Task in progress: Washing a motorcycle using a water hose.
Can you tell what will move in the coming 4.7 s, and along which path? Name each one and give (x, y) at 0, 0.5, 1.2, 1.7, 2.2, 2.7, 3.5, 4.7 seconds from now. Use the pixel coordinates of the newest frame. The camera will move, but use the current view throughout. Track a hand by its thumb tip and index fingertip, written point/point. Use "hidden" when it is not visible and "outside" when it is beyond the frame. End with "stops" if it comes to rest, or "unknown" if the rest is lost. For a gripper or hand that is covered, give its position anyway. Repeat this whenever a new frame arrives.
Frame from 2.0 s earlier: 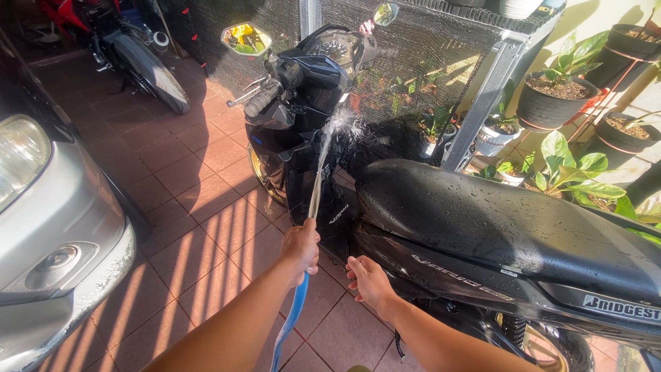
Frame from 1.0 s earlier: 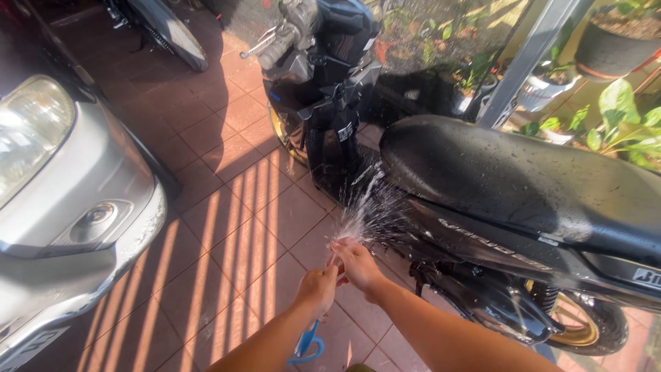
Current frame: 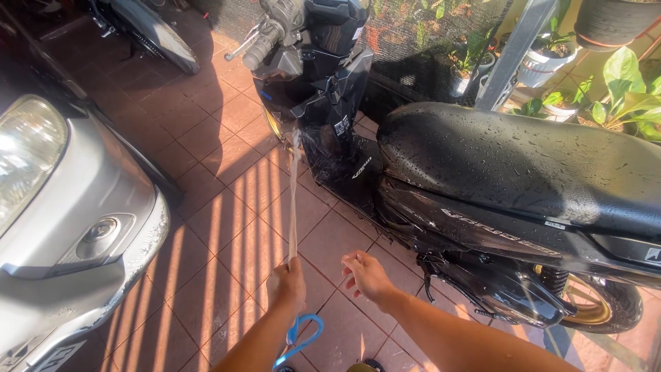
blue water hose: (297, 331) (299, 340) (328, 345) (319, 352) (355, 370) outside outside outside
left hand: (294, 258)/(302, 279) (308, 266)/(311, 292) (362, 289)/(349, 309) (374, 298)/(363, 318) (435, 345)/(415, 361) (473, 364)/outside (436, 367)/outside outside
right hand: (345, 258)/(344, 265) (348, 259)/(346, 268) (363, 256)/(361, 274) (393, 269)/(377, 285) (453, 365)/(456, 355) outside outside outside

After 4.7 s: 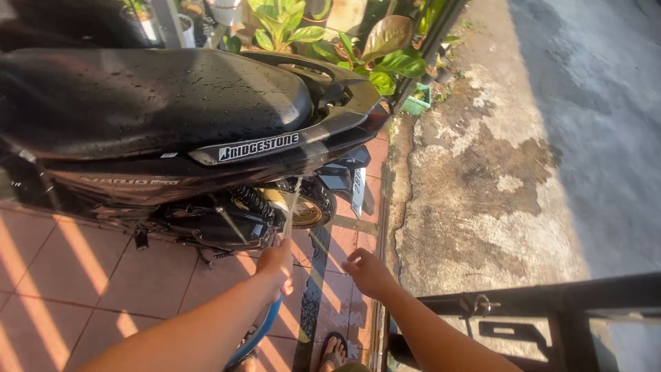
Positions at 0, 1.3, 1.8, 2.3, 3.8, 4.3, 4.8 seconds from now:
blue water hose: (268, 320) (285, 329) (284, 327) (286, 332) (408, 141) (413, 89) (403, 66)
black metal gate: (558, 325) (538, 288) (530, 325) hidden hidden hidden hidden
left hand: (286, 238)/(287, 261) (282, 238)/(289, 260) (282, 244)/(291, 265) (299, 243)/(307, 265) (397, 83)/(404, 100) (355, 72)/(365, 72) (364, 50)/(373, 44)
right hand: (345, 264)/(351, 260) (460, 288)/(457, 267) (446, 322)/(459, 309) (325, 270)/(328, 276) (423, 74)/(410, 92) (374, 51)/(389, 62) (377, 31)/(388, 40)

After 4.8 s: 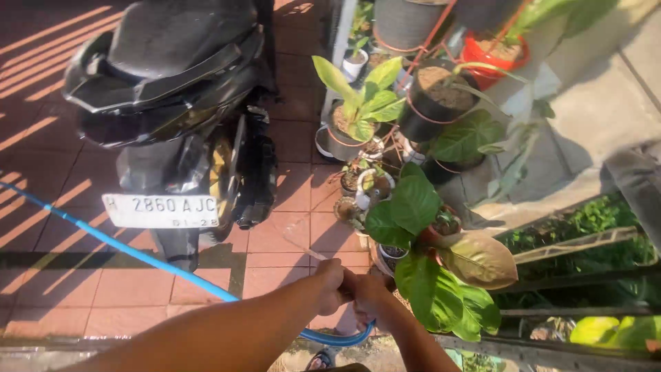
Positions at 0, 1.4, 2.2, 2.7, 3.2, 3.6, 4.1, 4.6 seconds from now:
blue water hose: (328, 339) (280, 358) (267, 366) (260, 366) (264, 370) (263, 367) outside (263, 363)
left hand: (344, 266)/(353, 273) (244, 270)/(249, 262) (258, 279)/(258, 269) (249, 288)/(252, 282) (245, 297)/(250, 291) (245, 297)/(250, 292) (244, 306)/(250, 303) (246, 308)/(252, 306)
right hand: (345, 269)/(347, 292) (287, 280)/(304, 301) (293, 283)/(305, 307) (297, 284)/(310, 310) (308, 286)/(318, 311) (308, 288)/(314, 314) (306, 290)/(317, 312) (313, 289)/(318, 306)

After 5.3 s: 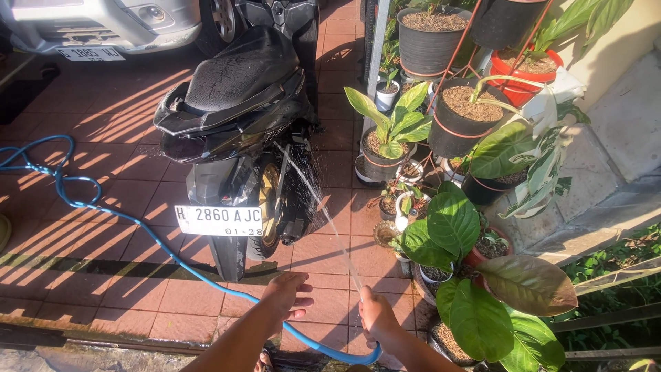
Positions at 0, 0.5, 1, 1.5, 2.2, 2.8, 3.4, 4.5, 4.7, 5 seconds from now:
blue water hose: (302, 338) (300, 336) (302, 336) (301, 337) (301, 338) (302, 336) (300, 337) (318, 346) (322, 346) (325, 361)
left hand: (304, 276)/(307, 279) (302, 277)/(307, 281) (302, 280)/(306, 283) (302, 281)/(306, 284) (301, 281)/(305, 284) (300, 283)/(304, 286) (302, 284)/(305, 287) (306, 354)/(322, 337) (316, 359)/(317, 330) outside
right hand: (363, 289)/(365, 313) (361, 290)/(362, 316) (365, 287)/(364, 310) (364, 294)/(366, 319) (359, 295)/(363, 322) (364, 291)/(364, 316) (356, 289)/(355, 311) (350, 273)/(361, 294) (349, 264)/(358, 283) (340, 255)/(350, 279)

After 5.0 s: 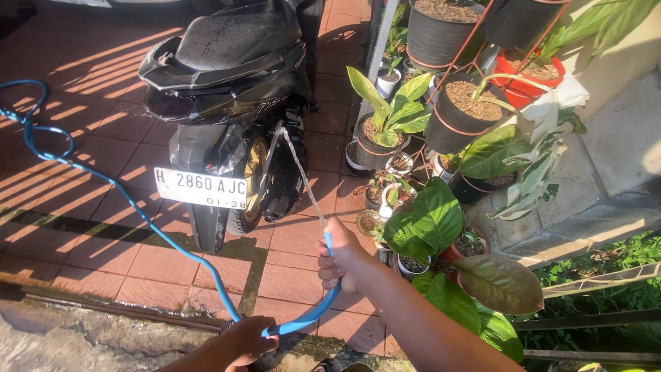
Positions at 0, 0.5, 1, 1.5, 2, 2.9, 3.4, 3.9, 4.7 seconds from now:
blue water hose: (291, 327) (244, 365) outside outside outside outside outside outside outside
left hand: (274, 342)/(270, 335) outside outside outside unknown
right hand: (324, 227)/(329, 252) (316, 243)/(316, 267) (316, 277)/(318, 305) (372, 305)/(382, 330) (395, 321)/(408, 347) outside outside outside outside

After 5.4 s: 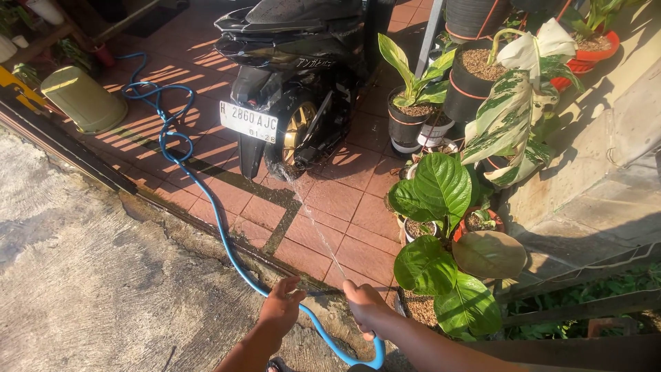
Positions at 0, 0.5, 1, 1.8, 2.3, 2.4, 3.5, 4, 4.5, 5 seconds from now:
blue water hose: (311, 317) (312, 315) (312, 315) (316, 311) (317, 311) (318, 311) (320, 310) (323, 307) (323, 319) (284, 292)
left hand: (303, 293)/(299, 280) (304, 294)/(300, 282) (302, 297)/(299, 283) (305, 298)/(301, 285) (307, 297)/(303, 286) (307, 298)/(304, 286) (307, 298)/(304, 285) (306, 297)/(304, 285) (320, 283)/(323, 276) (302, 219)/(308, 213)
right hand: (346, 282)/(357, 306) (347, 286)/(353, 306) (358, 286)/(365, 309) (357, 265)/(356, 282) (359, 261)/(359, 276) (359, 260)/(361, 275) (364, 259)/(367, 277) (368, 259)/(369, 277) (360, 254)/(359, 268) (316, 252)/(316, 267)

